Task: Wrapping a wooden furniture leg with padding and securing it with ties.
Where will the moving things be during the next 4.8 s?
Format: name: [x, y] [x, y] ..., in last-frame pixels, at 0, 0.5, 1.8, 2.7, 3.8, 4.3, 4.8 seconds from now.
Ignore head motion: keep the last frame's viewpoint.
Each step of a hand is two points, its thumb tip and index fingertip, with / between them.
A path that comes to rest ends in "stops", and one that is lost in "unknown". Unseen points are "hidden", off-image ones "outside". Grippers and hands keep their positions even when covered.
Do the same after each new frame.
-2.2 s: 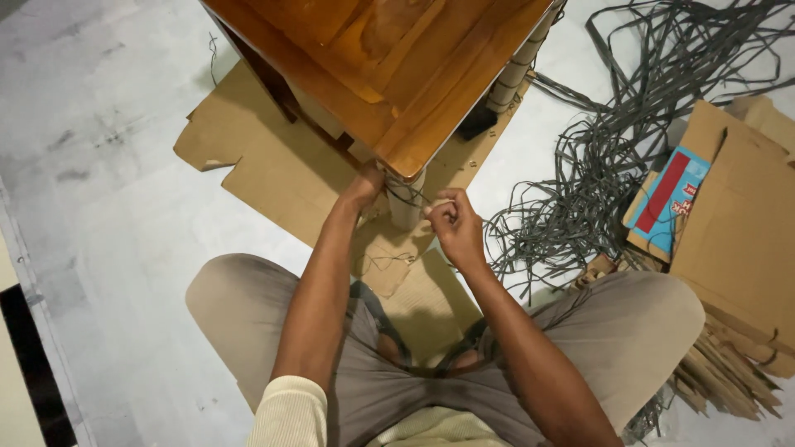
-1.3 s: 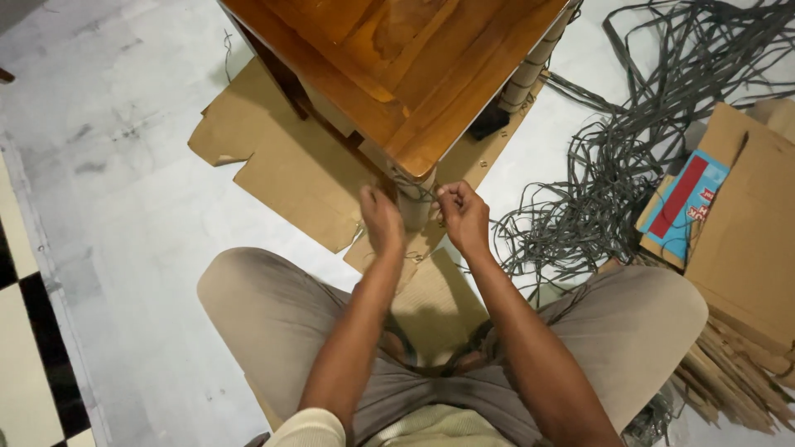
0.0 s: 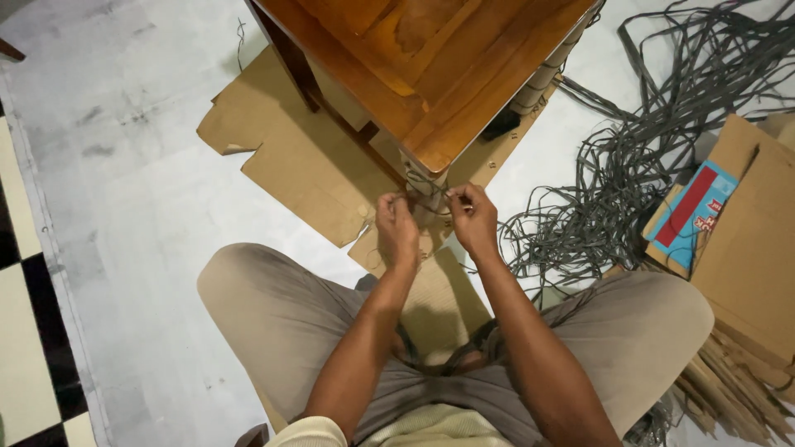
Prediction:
left hand: [400, 197]/[405, 198] [398, 166]/[404, 167] [416, 208]/[418, 208] [431, 214]/[432, 221] [434, 213]/[431, 220] [423, 219]/[420, 218] [417, 206]/[416, 214]
right hand: [451, 196]/[451, 194] [470, 163]/[467, 169] [447, 216]/[445, 216] [446, 218]/[445, 216] [435, 208]/[441, 209] [440, 215]/[434, 205] [434, 213]/[435, 207]

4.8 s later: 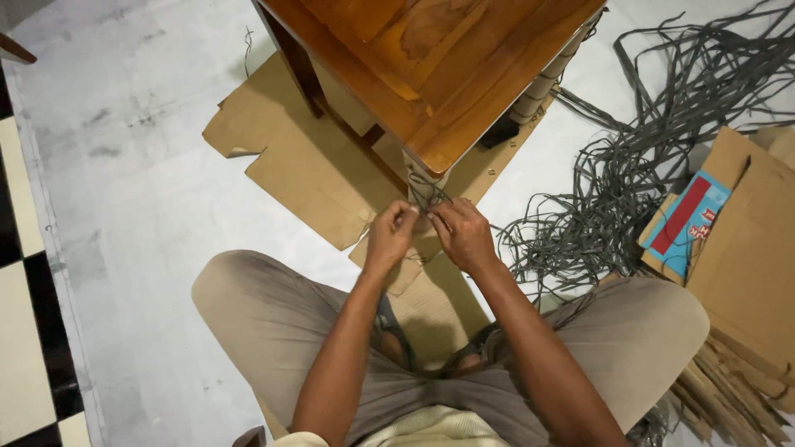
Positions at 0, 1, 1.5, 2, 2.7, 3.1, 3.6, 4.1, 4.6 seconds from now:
left hand: [415, 210]/[414, 218] [421, 223]/[420, 212] [415, 220]/[411, 214] [406, 209]/[405, 207] [433, 222]/[434, 222] [434, 225]/[432, 219] [430, 226]/[429, 222] [409, 209]/[421, 213] [422, 211]/[427, 211]
right hand: [432, 217]/[432, 211] [433, 219]/[429, 211] [445, 213]/[445, 205] [458, 201]/[463, 201] [432, 233]/[430, 233] [438, 213]/[440, 213] stops

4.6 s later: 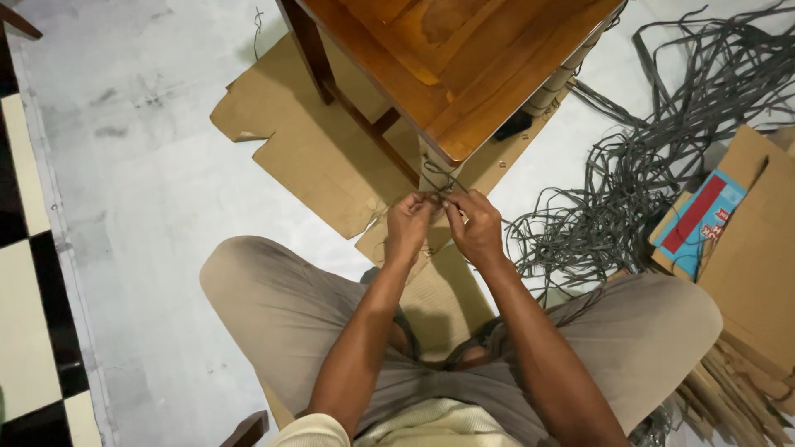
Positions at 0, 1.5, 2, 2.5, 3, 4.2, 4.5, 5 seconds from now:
left hand: [432, 198]/[437, 198] [433, 198]/[435, 202] [435, 197]/[431, 195] [433, 204]/[432, 194] [430, 200]/[428, 190] [454, 210]/[452, 207] [470, 236]/[468, 237] [475, 253]/[473, 254]
right hand: [450, 204]/[448, 196] [447, 204]/[445, 194] [446, 202]/[446, 198] [447, 202]/[445, 198] [461, 193]/[466, 192] [496, 175]/[492, 168] [494, 200]/[489, 195] [520, 232]/[526, 226]

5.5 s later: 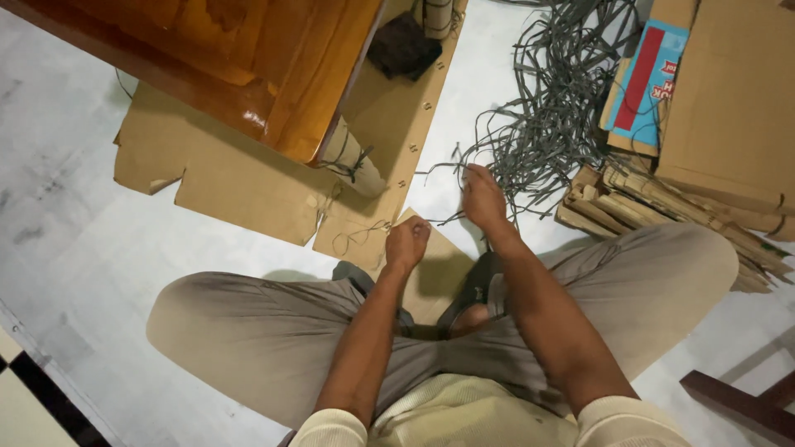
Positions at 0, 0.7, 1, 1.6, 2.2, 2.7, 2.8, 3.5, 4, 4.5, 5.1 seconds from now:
dark plastic tie strip: [467, 169] [400, 210] [396, 211] [427, 176] [380, 160] [390, 175] [391, 175] [360, 198] [361, 201] stops
left hand: [428, 227]/[426, 226] [390, 201]/[399, 201] [365, 203]/[376, 207] [310, 205]/[319, 205] [317, 169]/[311, 147] [317, 180]/[324, 173] [323, 189]/[325, 186] [360, 201]/[365, 205] [366, 203]/[371, 206] stops
right hand: [467, 183]/[464, 172] [410, 214]/[416, 209] [414, 212]/[416, 213] [439, 180]/[439, 184] [380, 147]/[368, 149] [387, 165]/[378, 161] [384, 164]/[387, 172] [376, 209]/[377, 213] [373, 219]/[373, 221] [372, 211]/[378, 205] [379, 214]/[374, 207]

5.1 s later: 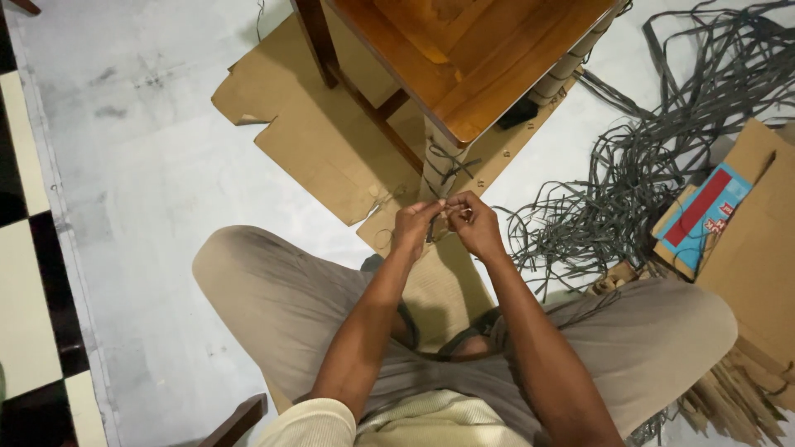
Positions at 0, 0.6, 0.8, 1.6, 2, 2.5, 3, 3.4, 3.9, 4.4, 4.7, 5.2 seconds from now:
left hand: [441, 202]/[443, 208] [434, 215]/[433, 212] [436, 212]/[430, 214] [429, 201]/[431, 202] [431, 206]/[431, 204] [434, 208]/[435, 196] [429, 208]/[424, 205] [421, 202]/[419, 204] [425, 200]/[420, 206] [416, 200]/[416, 194] [414, 196]/[414, 192] [424, 207]/[433, 198]
right hand: [451, 213]/[449, 205] [451, 216]/[443, 201] [448, 215]/[442, 202] [449, 210]/[447, 204] [450, 205]/[451, 199] [449, 209]/[446, 201] [457, 202]/[459, 199] [464, 199]/[467, 197] [459, 201]/[463, 201] [462, 194]/[469, 194] [463, 191]/[470, 192] [457, 206]/[453, 197]

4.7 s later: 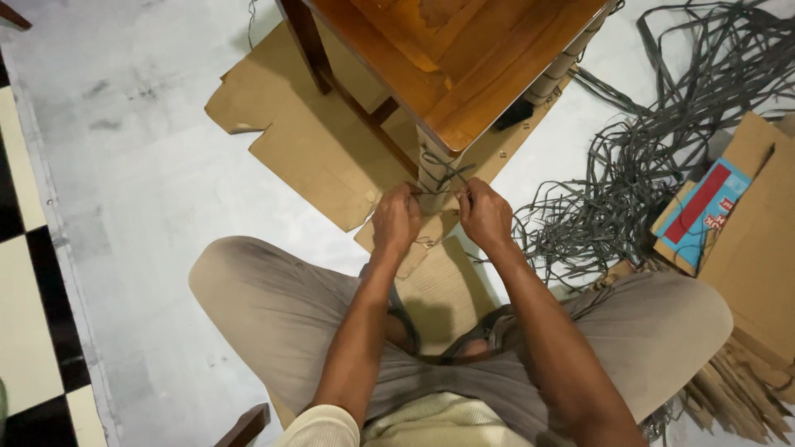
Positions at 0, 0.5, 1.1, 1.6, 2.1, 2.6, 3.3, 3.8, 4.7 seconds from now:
left hand: [411, 199]/[411, 194] [421, 210]/[430, 201] [411, 199]/[416, 186] [421, 211]/[425, 205] [418, 195]/[418, 195] [428, 197]/[427, 198] stops
right hand: [460, 193]/[467, 194] [454, 208]/[450, 199] [459, 201]/[453, 197] [441, 207]/[436, 198] [440, 206]/[438, 197] [438, 207]/[439, 200] [443, 202]/[446, 200] [439, 205]/[439, 197] [437, 204]/[437, 201]

